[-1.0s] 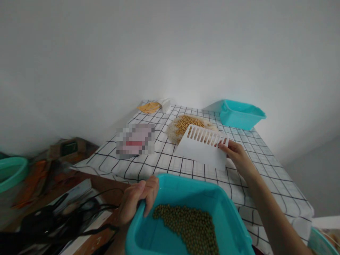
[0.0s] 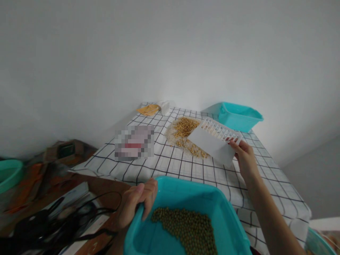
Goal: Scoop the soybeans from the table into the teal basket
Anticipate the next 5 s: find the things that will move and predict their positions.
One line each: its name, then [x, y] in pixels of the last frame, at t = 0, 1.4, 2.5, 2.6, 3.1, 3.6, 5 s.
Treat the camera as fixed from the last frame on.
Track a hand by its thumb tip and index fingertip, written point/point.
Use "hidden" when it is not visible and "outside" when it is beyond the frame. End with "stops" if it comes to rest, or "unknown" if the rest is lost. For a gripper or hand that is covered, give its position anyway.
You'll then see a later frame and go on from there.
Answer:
white slotted plastic scraper: [215, 141] [226, 138] [242, 171] [237, 168] [215, 168] [220, 152] [209, 151]
teal basket with soybeans: [185, 224] [186, 225] [211, 228] [211, 227] [201, 226] [186, 223] [183, 226]
left hand: [142, 183]/[142, 222] [143, 183]/[142, 222] [166, 180]/[165, 220] [167, 182]/[165, 221] [157, 182]/[156, 222] [146, 178]/[143, 218] [143, 181]/[140, 223]
right hand: [229, 141]/[227, 140] [243, 140]/[241, 141] [262, 172]/[259, 170] [256, 169]/[253, 168] [231, 163]/[228, 164] [238, 150]/[234, 151] [227, 151]/[223, 151]

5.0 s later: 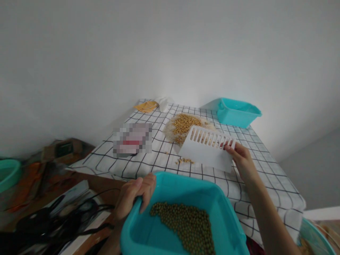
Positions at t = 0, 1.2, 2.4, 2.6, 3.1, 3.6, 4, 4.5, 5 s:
white slotted plastic scraper: [208, 147] [208, 151] [208, 152] [207, 153] [207, 153] [208, 154] [208, 156] [209, 150] [206, 150]

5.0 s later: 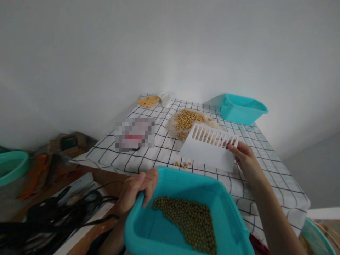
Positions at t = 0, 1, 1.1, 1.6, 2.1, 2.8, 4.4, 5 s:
white slotted plastic scraper: [209, 147] [201, 156] [202, 156] [204, 151] [201, 153] [203, 148] [182, 143] [205, 136]
teal basket with soybeans: [186, 215] [186, 215] [186, 215] [186, 215] [177, 214] [173, 213] hidden [156, 209]
left hand: [144, 172]/[142, 208] [144, 170]/[143, 207] [144, 171]/[143, 208] [144, 172]/[142, 210] [136, 170]/[135, 209] [130, 165]/[129, 206] unknown
right hand: [227, 145]/[224, 146] [216, 152]/[212, 153] [216, 152]/[211, 151] [222, 149]/[216, 149] [218, 150]/[214, 151] [221, 147]/[216, 146] [197, 142]/[194, 143] [220, 137]/[217, 136]

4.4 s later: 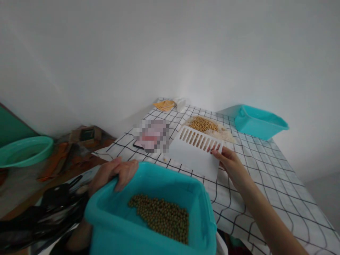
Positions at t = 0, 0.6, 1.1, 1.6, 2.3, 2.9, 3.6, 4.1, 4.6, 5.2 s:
white slotted plastic scraper: [195, 150] [219, 146] [220, 145] [233, 138] [240, 138] [246, 137] [233, 138] [271, 158] [265, 180] [277, 186]
teal basket with soybeans: hidden [167, 215] [200, 222] [194, 222] [193, 219] stops
right hand: [211, 151]/[207, 151] [236, 149]/[232, 148] [235, 146]/[231, 147] [250, 143]/[246, 143] [256, 145]/[253, 146] [261, 145]/[257, 145] [250, 145]/[244, 144] [294, 167]/[289, 167] [287, 189]/[278, 186] [304, 196]/[298, 192]

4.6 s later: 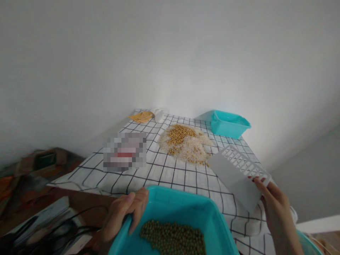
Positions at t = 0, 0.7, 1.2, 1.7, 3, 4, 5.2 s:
white slotted plastic scraper: [240, 176] [249, 179] [249, 179] [218, 179] [244, 164] [242, 172] [229, 171]
teal basket with soybeans: [174, 229] [173, 230] [174, 231] [173, 235] [181, 234] [178, 231] [178, 231]
left hand: [134, 192]/[129, 237] [137, 190]/[127, 235] [135, 193]/[127, 238] [131, 196]/[126, 249] [139, 194]/[134, 240] [137, 195]/[135, 240] [133, 190]/[140, 238]
right hand: [255, 180]/[250, 178] [267, 183]/[264, 180] [266, 186]/[262, 181] [237, 175]/[232, 174] [260, 168]/[258, 168] [261, 177]/[258, 174] [248, 173]/[245, 173]

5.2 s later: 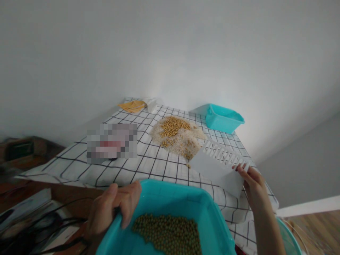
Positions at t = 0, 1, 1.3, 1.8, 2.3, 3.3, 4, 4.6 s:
white slotted plastic scraper: [220, 166] [194, 165] [197, 160] [197, 159] [175, 171] [207, 151] [208, 149] [205, 152]
teal basket with soybeans: [167, 225] [169, 227] [169, 226] [142, 230] [134, 231] [169, 224] [170, 226] [172, 228]
left hand: [119, 185]/[125, 234] [120, 185]/[125, 233] [122, 186]/[126, 234] [86, 188]/[86, 239] [77, 191]/[76, 241] [125, 180]/[124, 226] [125, 179]/[125, 227] [130, 173]/[126, 221]
right hand: [238, 168]/[235, 168] [213, 161]/[208, 162] [216, 157]/[211, 155] [213, 156]/[209, 155] [194, 159]/[189, 160] [223, 152]/[219, 151] [224, 152]/[220, 151] [221, 153]/[218, 154]

